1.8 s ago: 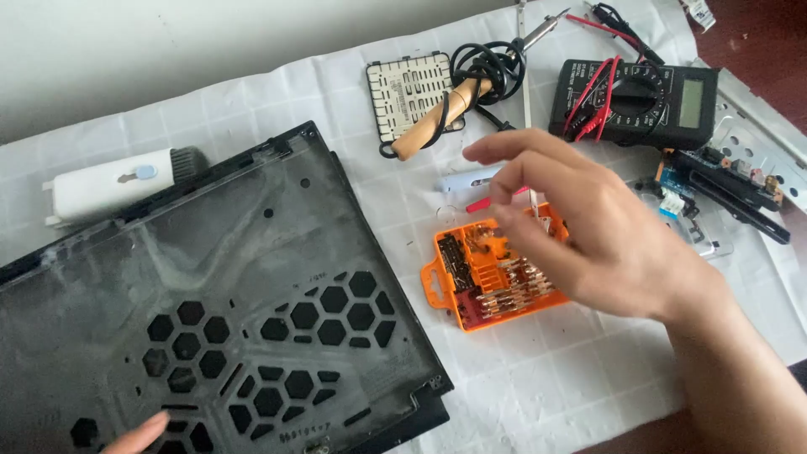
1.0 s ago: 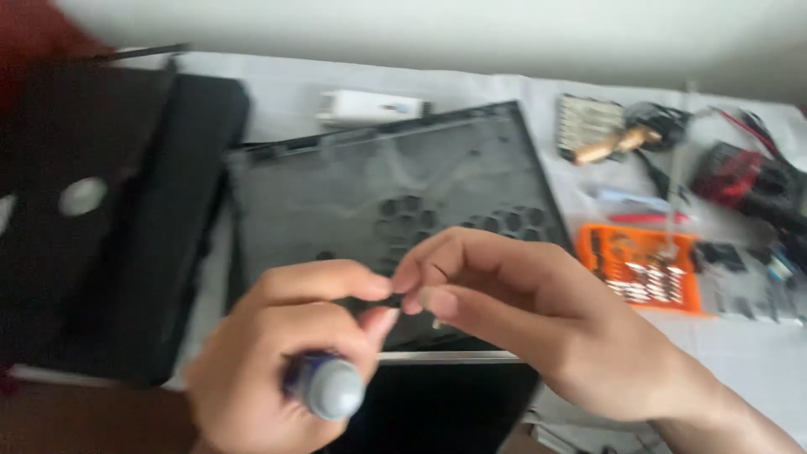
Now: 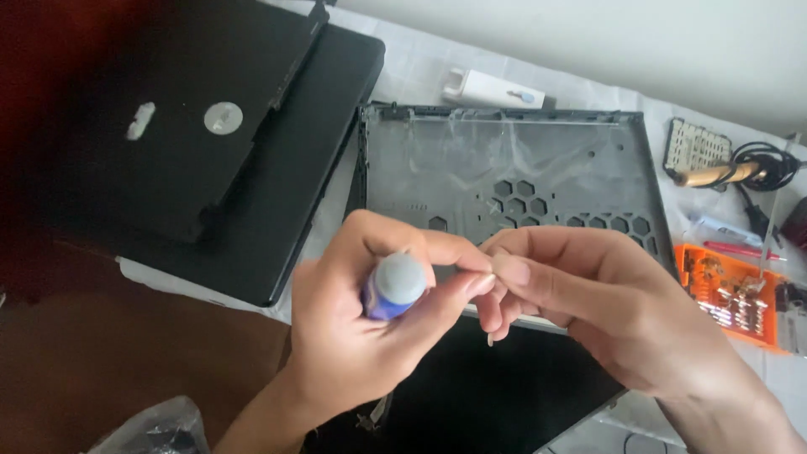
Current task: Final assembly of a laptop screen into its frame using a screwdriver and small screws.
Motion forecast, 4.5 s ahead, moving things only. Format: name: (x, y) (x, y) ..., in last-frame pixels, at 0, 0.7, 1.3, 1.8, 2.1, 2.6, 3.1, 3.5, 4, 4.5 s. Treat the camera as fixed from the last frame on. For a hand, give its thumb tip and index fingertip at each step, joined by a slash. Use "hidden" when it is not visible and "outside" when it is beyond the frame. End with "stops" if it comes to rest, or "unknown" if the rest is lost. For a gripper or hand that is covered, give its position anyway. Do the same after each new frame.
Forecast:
blue and grey screwdriver: (392, 288) (402, 315) (439, 327) (463, 337) (448, 330) (440, 329) (323, 169) (340, 127) (404, 124) (432, 139)
laptop LCD screen panel: (492, 388) (492, 388) (483, 406) (487, 412) (487, 408) (483, 406) (487, 397) stops
left hand: (485, 288)/(442, 273) (457, 324)/(425, 295) (441, 320)/(422, 315) (423, 310)/(434, 305) (413, 310)/(422, 308) (394, 288)/(412, 308) (377, 193)/(375, 188) (356, 113)/(382, 72) (439, 153)/(452, 70) (458, 169)/(477, 78)
right hand: (502, 263)/(479, 302) (476, 294)/(457, 306) (477, 327)/(467, 312) (485, 312)/(478, 316) (477, 316)/(473, 312) (477, 318)/(465, 302) (470, 319)/(467, 309) stops

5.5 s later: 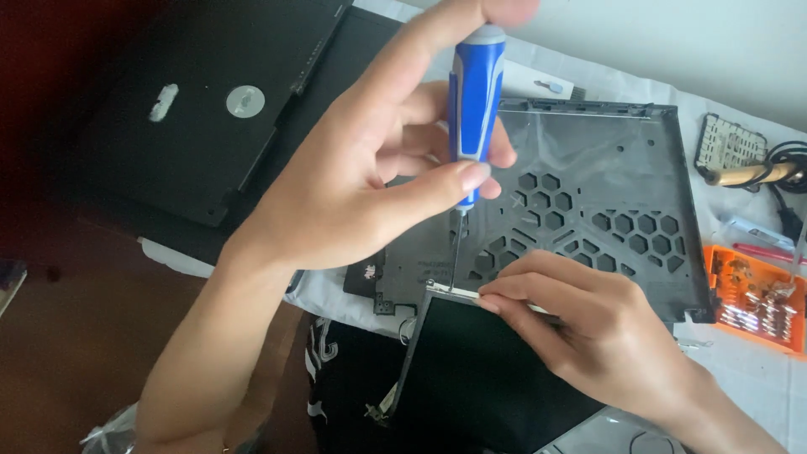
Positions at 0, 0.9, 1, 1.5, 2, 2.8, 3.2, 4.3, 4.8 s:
blue and grey screwdriver: (472, 136) (477, 146) (472, 140) (484, 137) (482, 136) (495, 149) (453, 139) (461, 150) (434, 150)
laptop LCD screen panel: (504, 386) (505, 386) (505, 385) (504, 385) (501, 384) (503, 376) (503, 376) (503, 376) (503, 369)
left hand: (494, 175)/(501, 19) (509, 173)/(525, 45) (518, 179)/(519, 45) (521, 155)/(523, 39) (502, 141)/(515, 32) (520, 195)/(527, 38) (465, 171)/(460, 18) (464, 241)/(472, 222) (453, 240)/(456, 222)
right hand: (492, 308)/(490, 300) (492, 308)/(487, 299) (492, 307)/(487, 298) (490, 313)/(485, 302) (491, 320)/(487, 304) (466, 241)/(434, 219) (438, 256)/(429, 248) (442, 262)/(426, 239) (443, 273)/(434, 271)

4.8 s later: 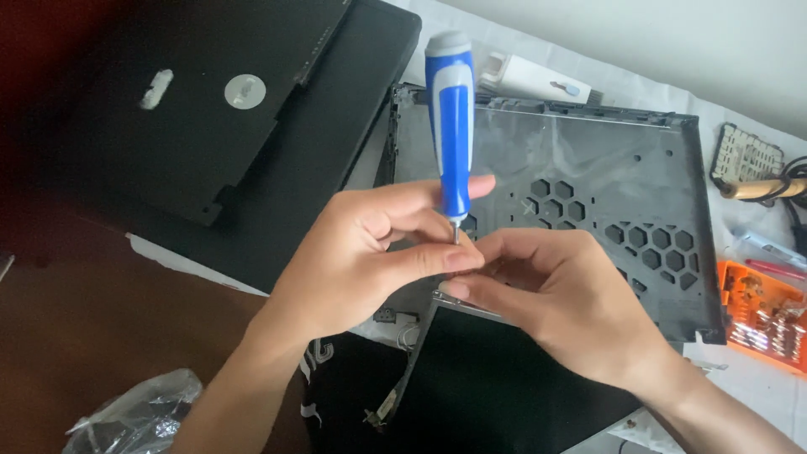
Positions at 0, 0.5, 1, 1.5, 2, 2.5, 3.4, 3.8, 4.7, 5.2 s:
blue and grey screwdriver: (454, 156) (505, 159) (455, 161) (490, 161) (492, 165) (503, 169) (547, 154) (644, 267) (530, 367) (760, 292)
laptop LCD screen panel: (514, 391) (515, 388) (518, 389) (513, 384) (516, 392) (525, 409) outside outside outside (681, 431)
left hand: (471, 256)/(473, 235) (484, 258)/(483, 239) (467, 260)/(473, 248) (469, 264)/(478, 257) (468, 268)/(479, 261) (474, 270)/(483, 265) (492, 250)/(516, 242) (548, 353)/(539, 344) unknown
right hand: (454, 286)/(444, 282) (449, 286)/(440, 271) (449, 289)/(447, 287) (441, 291)/(439, 282) (440, 294)/(440, 287) (439, 294)/(440, 290) (467, 282)/(452, 262) (620, 223)/(528, 226) (462, 367)/(494, 329) outside/(750, 326)

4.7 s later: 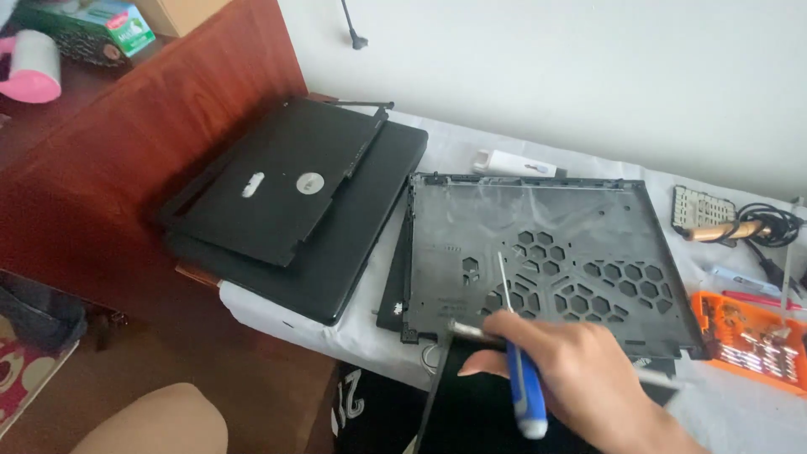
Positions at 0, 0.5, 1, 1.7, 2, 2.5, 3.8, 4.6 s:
blue and grey screwdriver: (521, 368) (684, 296) outside outside outside (801, 247) (799, 222) (755, 245)
laptop LCD screen panel: (517, 414) (626, 390) (587, 215) (601, 193) (579, 146) (533, 66) (548, 93) (550, 117)
right hand: (467, 372)/(490, 339) (717, 310)/(682, 321) outside/(793, 164) (805, 166)/(777, 175) (793, 188)/(749, 206) (753, 224)/(691, 209) (722, 191)/(731, 186) (693, 213)/(708, 219)

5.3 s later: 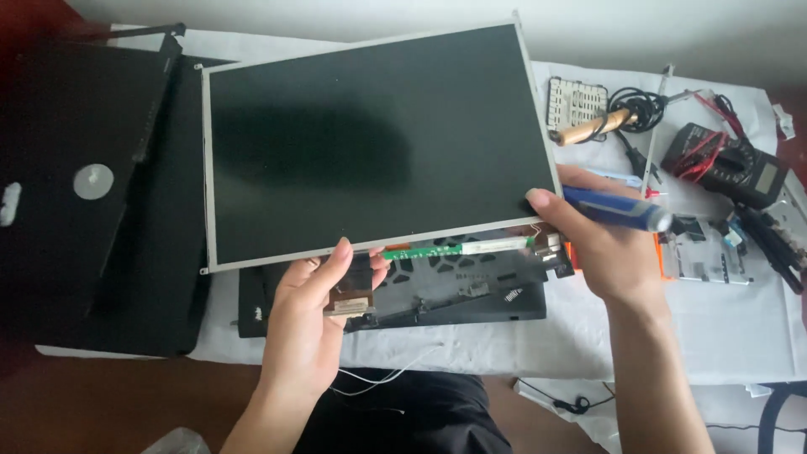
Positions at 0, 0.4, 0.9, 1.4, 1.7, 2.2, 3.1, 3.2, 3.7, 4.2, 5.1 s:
blue and grey screwdriver: (600, 206) (608, 229) (594, 220) (599, 258) (626, 260) (613, 192) (582, 210) (578, 211) (571, 213) (573, 218) (558, 228)
laptop LCD screen panel: (372, 149) (385, 149) (381, 184) (358, 203) (397, 207) (394, 208) (395, 204) (397, 203) (402, 204) stops
left hand: (345, 243)/(358, 253) (367, 266)/(357, 258) (351, 259)/(366, 279) (344, 268)/(371, 283) (368, 283)/(386, 306) (368, 282)/(381, 304) (362, 285)/(378, 306) (354, 287)/(377, 307) (376, 416)/(389, 304) (455, 300)/(484, 292) (484, 293)/(505, 302)
right hand: (534, 191)/(532, 201) (549, 204)/(531, 185) (535, 208)/(563, 241) (563, 229)/(563, 224) (595, 221)/(578, 220) (580, 163)/(569, 169) (544, 188)/(569, 184) (545, 187)/(566, 186) (539, 187)/(555, 193) (534, 190)/(556, 197) (520, 199)/(543, 204)

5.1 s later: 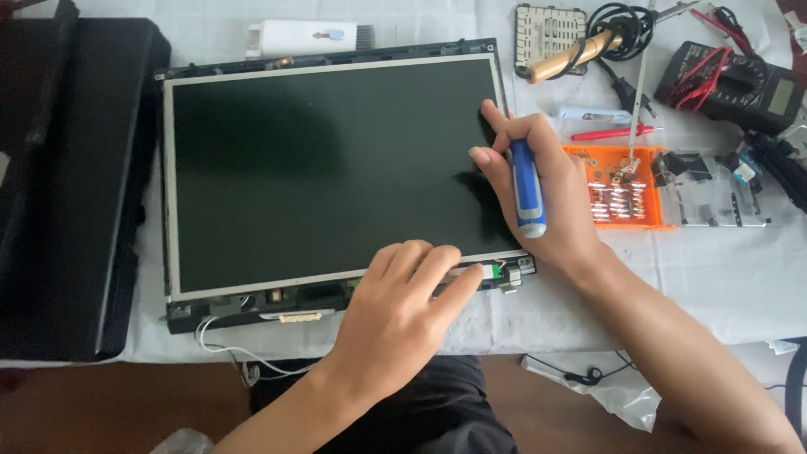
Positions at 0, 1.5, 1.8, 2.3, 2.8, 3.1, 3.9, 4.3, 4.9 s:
blue and grey screwdriver: (525, 180) (619, 182) (656, 177) (636, 174) (625, 181) (629, 182) (632, 176) (628, 181) (625, 183)
left hand: (443, 266)/(468, 275) (456, 267)/(472, 270) (446, 261)/(468, 276) (465, 277)/(467, 280) stops
right hand: (478, 149)/(505, 153) (610, 177)/(533, 171) (577, 183)/(596, 215) (564, 174)/(582, 212) (558, 182)/(580, 216) (561, 185)/(587, 218) (570, 173)/(597, 211) (564, 177)/(596, 211) (560, 182)/(581, 219)

